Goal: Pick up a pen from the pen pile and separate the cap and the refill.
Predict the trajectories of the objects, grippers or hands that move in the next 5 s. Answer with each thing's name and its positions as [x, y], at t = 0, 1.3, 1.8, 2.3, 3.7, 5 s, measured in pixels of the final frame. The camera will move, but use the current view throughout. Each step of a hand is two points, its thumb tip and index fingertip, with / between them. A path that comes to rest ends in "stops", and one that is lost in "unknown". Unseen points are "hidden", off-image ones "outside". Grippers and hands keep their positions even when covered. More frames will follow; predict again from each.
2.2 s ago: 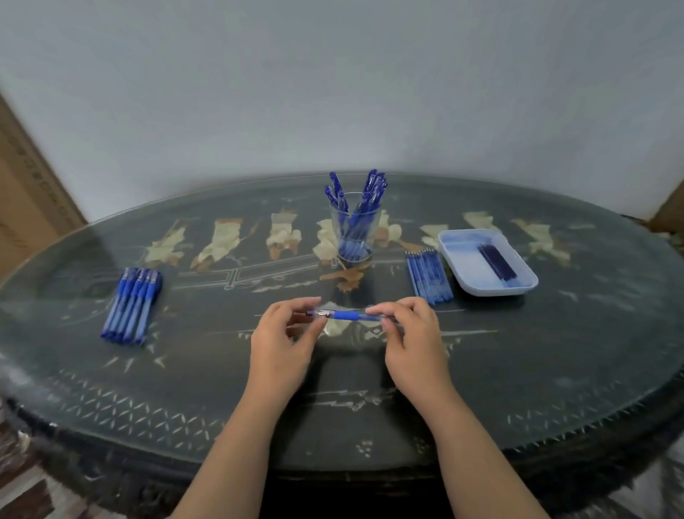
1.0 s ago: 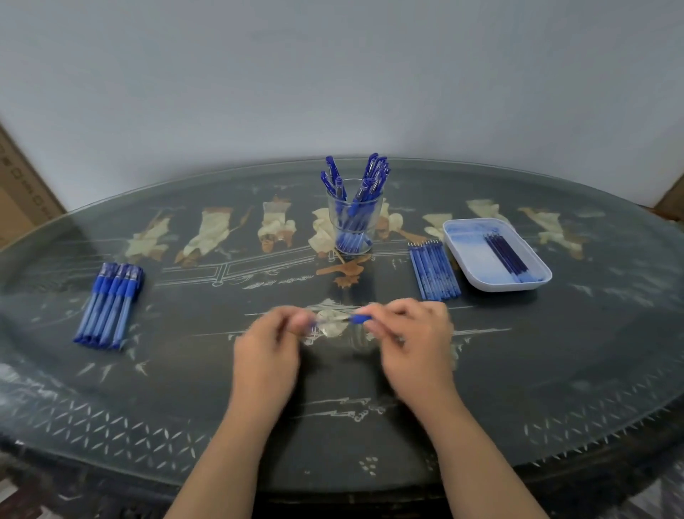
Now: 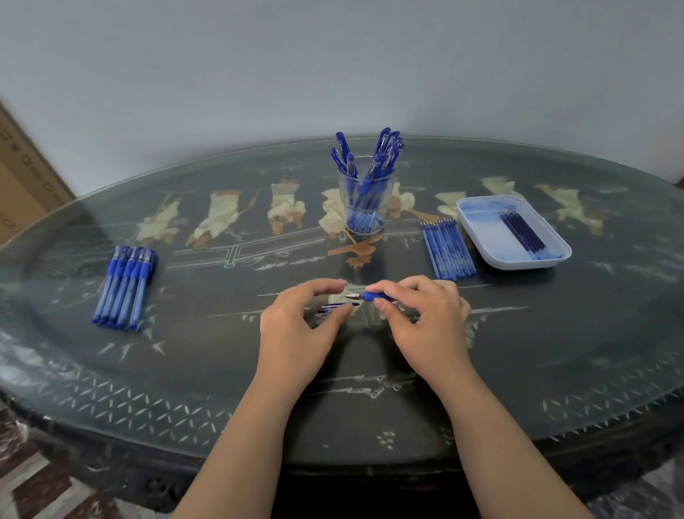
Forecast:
silver pen tip cone: [354, 296] [346, 296] [345, 298] [343, 296] [304, 310] hidden
left hand: [348, 310]/[346, 288] [352, 312]/[343, 277] [346, 305]/[349, 291] [352, 311]/[343, 273] [311, 316]/[312, 294] [369, 324]/[367, 303]
right hand: [376, 300]/[364, 290] [372, 297]/[361, 283] [372, 298]/[361, 283] [372, 297]/[361, 283] [375, 296]/[364, 284] [396, 268]/[393, 252]

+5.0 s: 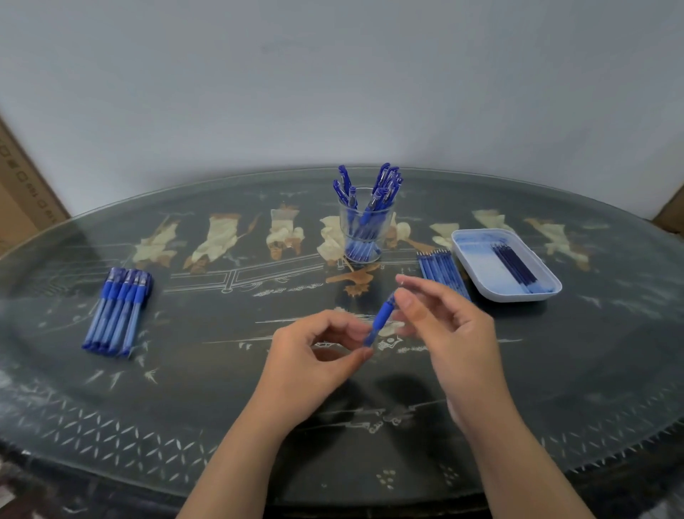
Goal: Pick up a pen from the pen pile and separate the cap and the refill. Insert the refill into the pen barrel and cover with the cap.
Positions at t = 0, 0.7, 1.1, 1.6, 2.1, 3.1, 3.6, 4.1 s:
clear pen barrel with blue grip: [375, 327] [371, 333] [342, 304] [274, 283] stops
blue ink refill: [394, 296] [418, 292] [441, 206] [426, 274] [426, 286] hidden hidden hidden
left hand: [370, 356]/[369, 336] [362, 354]/[367, 333] [338, 327]/[336, 310] [281, 296]/[269, 283] stops
right hand: [398, 302]/[395, 286] [436, 292]/[434, 277] [463, 192]/[479, 160] [426, 250]/[435, 228] [418, 262]/[427, 237] [413, 268]/[424, 240] [415, 266]/[424, 239] [420, 264]/[423, 242]

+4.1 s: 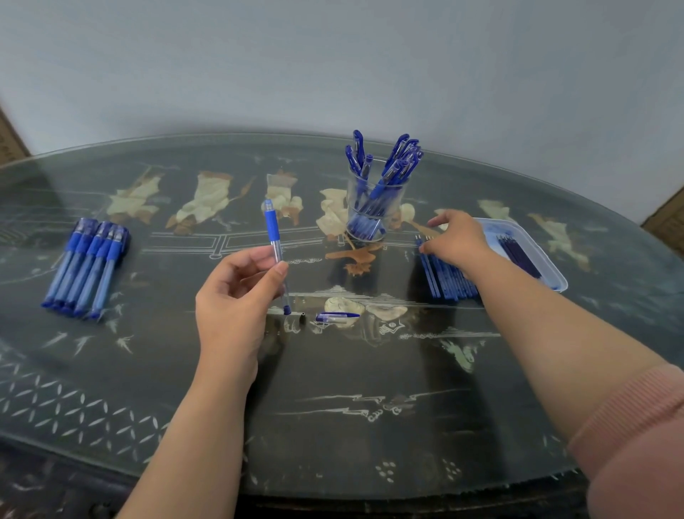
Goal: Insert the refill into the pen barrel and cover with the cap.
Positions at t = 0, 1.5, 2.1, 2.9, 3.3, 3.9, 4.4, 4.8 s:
clear pen barrel with blue grip: [278, 254] [277, 252] [283, 255] [287, 254] [288, 254] stops
dark blue ink refill: hidden hidden hidden hidden [491, 217] [426, 165] [341, 164] [339, 166]
left hand: [283, 268]/[274, 253] [283, 268]/[273, 253] [286, 272]/[279, 254] [292, 269]/[283, 250] [294, 271]/[287, 253] [294, 273]/[291, 253] stops
right hand: [425, 248]/[430, 226] [439, 239]/[439, 224] [531, 273]/[509, 265] [519, 262]/[525, 239] [504, 242]/[508, 215] [414, 192]/[408, 182] [333, 168]/[329, 166] [334, 166]/[331, 167]

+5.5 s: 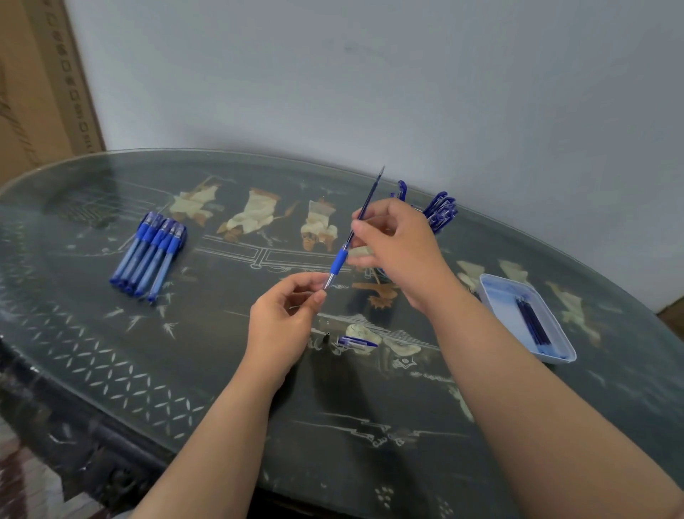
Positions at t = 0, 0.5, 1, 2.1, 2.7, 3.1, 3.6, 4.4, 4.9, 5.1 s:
clear pen barrel with blue grip: [329, 281] [323, 278] [331, 286] [345, 302] [346, 301] [346, 302] [345, 302] [347, 303] [347, 305] [334, 290]
silver pen tip cone: [324, 339] [324, 339] hidden [388, 284] [389, 283] [388, 283] [385, 281] [387, 287] [387, 290] [369, 263]
dark blue ink refill: [362, 212] [338, 233] hidden hidden hidden hidden hidden hidden hidden hidden
left hand: [320, 297]/[328, 281] [315, 296]/[324, 277] [320, 300]/[334, 286] [329, 309]/[351, 297] [330, 309]/[351, 297] [330, 310]/[352, 298] [330, 309]/[351, 298] [331, 310]/[353, 300] [332, 313]/[354, 302] [323, 303]/[340, 289]
right hand: [356, 230]/[355, 224] [345, 278]/[342, 270] [369, 296]/[368, 292] [386, 287]/[392, 265] [385, 284]/[391, 279] [384, 285]/[385, 272] [392, 273]/[390, 275] [383, 284]/[382, 284] [385, 283]/[384, 281] [367, 303]/[378, 283]

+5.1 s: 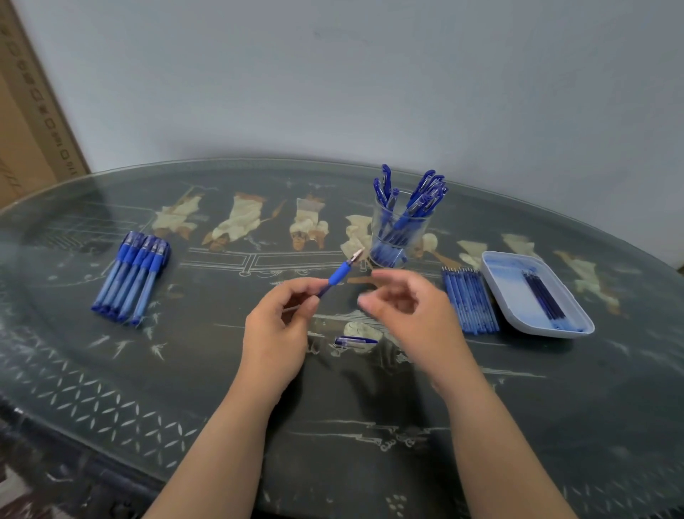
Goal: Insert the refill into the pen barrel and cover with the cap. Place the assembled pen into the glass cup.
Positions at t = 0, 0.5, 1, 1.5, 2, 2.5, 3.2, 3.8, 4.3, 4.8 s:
clear pen barrel with blue grip: [325, 289] [324, 282] [356, 306] [354, 303] [351, 304] [361, 283] [411, 179] [397, 199] hidden hidden
clear pen cap with blue clip: [356, 341] [390, 291] [412, 251] [387, 263] [379, 262] [391, 248] [422, 145] [404, 177] hidden hidden
silver pen tip cone: [356, 257] [340, 238] [386, 274] hidden hidden hidden hidden hidden hidden hidden
left hand: [314, 304]/[329, 288] [312, 303]/[324, 282] [338, 323]/[359, 302] [338, 322]/[356, 302] [336, 323]/[353, 303] [334, 305]/[343, 285] [277, 283]/[279, 268] [276, 281]/[281, 269] [111, 278]/[115, 265] [33, 303]/[33, 285]
right hand: [359, 299]/[369, 277] [393, 295]/[384, 263] [415, 260]/[419, 240] [388, 273]/[389, 252] [381, 268]/[381, 250] [394, 255]/[394, 230] [423, 149]/[426, 134] [412, 164]/[410, 153] [279, 255]/[264, 253] [142, 279]/[161, 273]

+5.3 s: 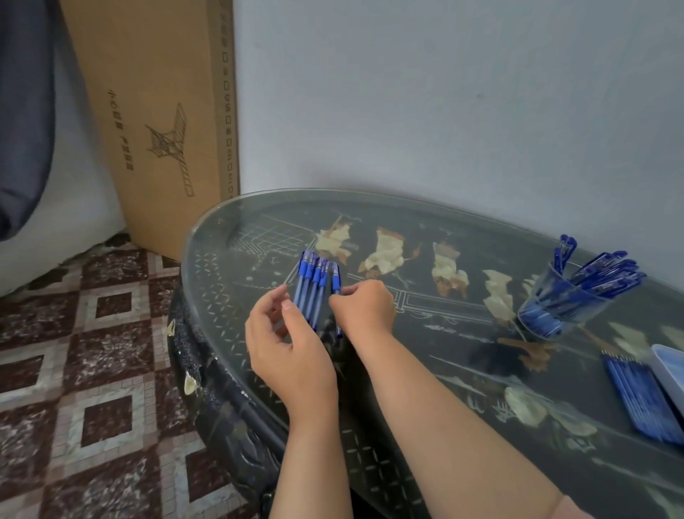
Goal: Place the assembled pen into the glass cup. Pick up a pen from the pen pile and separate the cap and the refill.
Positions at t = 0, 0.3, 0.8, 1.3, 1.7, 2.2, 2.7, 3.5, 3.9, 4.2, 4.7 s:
clear pen barrel with blue grip: [338, 297] [375, 302] [559, 406] [574, 425] [570, 418] [591, 417] [581, 418] stops
clear pen cap with blue clip: [336, 272] [367, 268] [522, 365] [532, 401] [535, 399] [524, 377] [532, 394] [532, 394] [532, 394] [532, 394] hidden
left hand: [282, 307]/[286, 290] [293, 305]/[296, 290] [505, 346]/[509, 325] [538, 417]/[559, 405] [536, 408]/[553, 400] [517, 378]/[531, 379] [539, 415]/[552, 382] [570, 411]/[559, 387] [554, 410]/[562, 393] [553, 410]/[558, 389] [560, 395]/[548, 400]
right hand: [337, 303]/[332, 304] [374, 304]/[373, 295] [575, 432]/[556, 409] [577, 439]/[566, 417] [603, 442]/[576, 409] [608, 442]/[590, 410] [608, 441]/[579, 411] [600, 436]/[581, 408] stops

